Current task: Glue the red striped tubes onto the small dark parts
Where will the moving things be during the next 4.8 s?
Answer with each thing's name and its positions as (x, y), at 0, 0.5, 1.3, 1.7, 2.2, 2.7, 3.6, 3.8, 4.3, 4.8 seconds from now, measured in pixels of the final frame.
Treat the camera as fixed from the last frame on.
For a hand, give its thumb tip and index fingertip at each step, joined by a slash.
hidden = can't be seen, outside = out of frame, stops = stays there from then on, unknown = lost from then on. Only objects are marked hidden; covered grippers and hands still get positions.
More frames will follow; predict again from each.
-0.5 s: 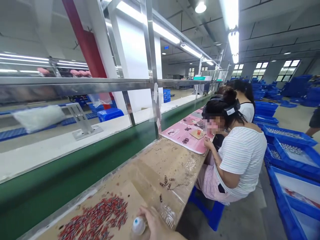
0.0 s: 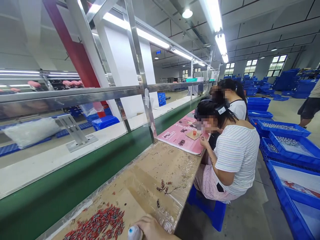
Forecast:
small glue bottle with blue tip: (135, 233) (137, 223) (141, 217) (138, 227) outside outside outside outside (144, 218) (131, 224)
right hand: outside/(126, 233) (135, 234)/(138, 219) (137, 216)/(139, 211) (132, 228)/(134, 228) outside outside outside outside (139, 219)/(141, 219) (121, 239)/(132, 219)

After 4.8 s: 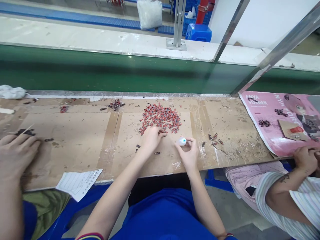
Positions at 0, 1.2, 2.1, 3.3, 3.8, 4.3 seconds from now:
small glue bottle with blue tip: (183, 142) (180, 141) (180, 141) (180, 141) (182, 142) (185, 149)
small dark part: (157, 153) (159, 152) (163, 155) (203, 144) stops
small dark part: hidden hidden hidden hidden (140, 144) (166, 154)
red striped tube: (162, 132) (163, 152) (163, 155) (203, 144) stops
left hand: (164, 133)/(164, 134) (156, 152)/(159, 152) (162, 157)/(163, 156) (134, 149)/(146, 147) (143, 147)/(146, 147) (164, 156)/(168, 155)
right hand: (175, 143)/(185, 140) (164, 153)/(163, 153) (163, 156)/(163, 155) (191, 145)/(198, 136) (178, 147)/(182, 145) (191, 143)/(186, 146)

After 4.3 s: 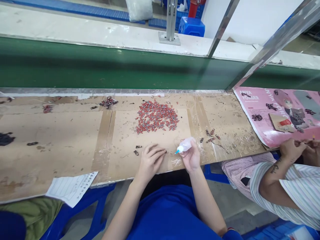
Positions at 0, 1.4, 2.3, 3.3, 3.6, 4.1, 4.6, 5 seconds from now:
small glue bottle with blue tip: (185, 146) (181, 150) (182, 150) (177, 137) stops
red striped tube: hidden hidden hidden hidden (141, 133) (140, 134) (166, 152) (169, 150)
left hand: (163, 154)/(167, 153) (162, 154)/(163, 152) (162, 153)/(163, 152) (138, 131)/(139, 132) (135, 132)/(138, 134) (137, 133)/(140, 135) (164, 150)/(165, 155) (160, 153)/(161, 152)
right hand: (190, 139)/(185, 142) (179, 148)/(182, 152) (179, 148)/(183, 152) (175, 143)/(186, 134) (168, 152)/(171, 146) (158, 152)/(158, 150) (166, 155)/(165, 153) (167, 151)/(168, 150)

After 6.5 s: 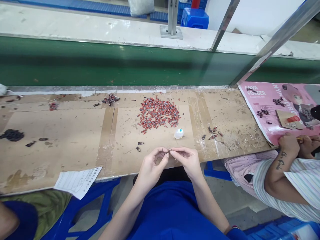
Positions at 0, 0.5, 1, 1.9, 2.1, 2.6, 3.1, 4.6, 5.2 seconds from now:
small glue bottle with blue tip: (178, 133) (178, 133) (178, 133) (189, 139) (193, 139) (187, 141) (176, 147) (175, 147) (182, 136)
small dark part: (169, 151) (167, 154) (199, 137) stops
small dark part: (141, 143) (141, 143) (140, 143) (138, 144) (141, 141) (160, 150) (159, 150) (160, 150) (156, 149)
red striped tube: (169, 151) (168, 154) (199, 137) stops
left hand: (169, 154)/(169, 154) (169, 156)/(169, 156) (141, 143)/(150, 141) (138, 143)/(146, 145) (141, 143)/(145, 145) (158, 149)/(159, 153) (156, 151)/(159, 151) (157, 151)/(158, 151) (146, 142)/(148, 143)
right hand: (169, 153)/(170, 151) (169, 155)/(168, 152) (200, 138)/(200, 136) (190, 139)/(186, 136) (195, 138)/(190, 134) (185, 139)/(184, 139) (173, 146)/(173, 148) (173, 145)/(172, 148) (176, 138)/(185, 134)

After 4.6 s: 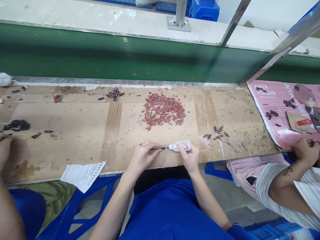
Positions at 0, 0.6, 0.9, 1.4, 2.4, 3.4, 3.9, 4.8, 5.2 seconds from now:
small glue bottle with blue tip: (180, 146) (187, 135) (184, 133) (182, 132) (182, 132) (182, 132) (182, 132) (184, 134) (183, 138)
small dark part: (163, 148) (160, 147) (160, 147) (160, 147) (164, 146) (165, 149) (191, 140) (206, 136) (206, 136)
small dark part: (142, 145) (142, 145) (142, 145) (142, 145) (142, 145) (142, 145) (142, 145) (155, 145) (155, 144)
red striped tube: hidden (149, 129) (149, 129) (160, 136) (165, 145) (166, 148) (191, 140) (206, 136) (206, 136)
left hand: (160, 149)/(162, 149) (151, 139)/(152, 140) (145, 127)/(147, 129) (156, 139)/(158, 140) (161, 148)/(163, 147) (167, 152)/(167, 150) (178, 150)/(173, 136) (156, 145)/(157, 145) (154, 146)/(156, 143)
right hand: (178, 144)/(176, 146) (180, 136)/(190, 133) (176, 136)/(185, 128) (167, 147)/(173, 143) (167, 147)/(165, 145) (168, 150)/(166, 148) (195, 143)/(192, 140) (178, 140)/(183, 134) (183, 137)/(181, 139)

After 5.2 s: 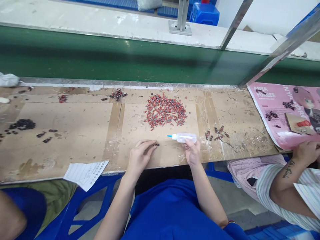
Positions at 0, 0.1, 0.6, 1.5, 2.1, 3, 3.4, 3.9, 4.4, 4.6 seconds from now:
small glue bottle with blue tip: (184, 138) (180, 140) (174, 141) (175, 141) (175, 141) (188, 134) stops
red striped tube: hidden hidden (152, 129) (152, 129) (152, 129) (151, 130) (162, 143) (164, 142) (161, 145) (162, 145)
left hand: (155, 146)/(157, 143) (156, 146)/(157, 143) (156, 146)/(158, 144) (156, 146)/(157, 145) (156, 146)/(157, 145) (151, 130)/(152, 132) (157, 148)/(163, 147) (155, 144)/(157, 144) (158, 146)/(159, 146) (160, 147)/(159, 147)
right hand: (184, 138)/(183, 140) (179, 139)/(178, 142) (172, 141)/(173, 143) (172, 140)/(172, 142) (173, 140)/(173, 142) (183, 143)/(192, 137) (162, 144)/(162, 145) (163, 143)/(161, 143) (162, 146)/(159, 145) (163, 145)/(160, 145)

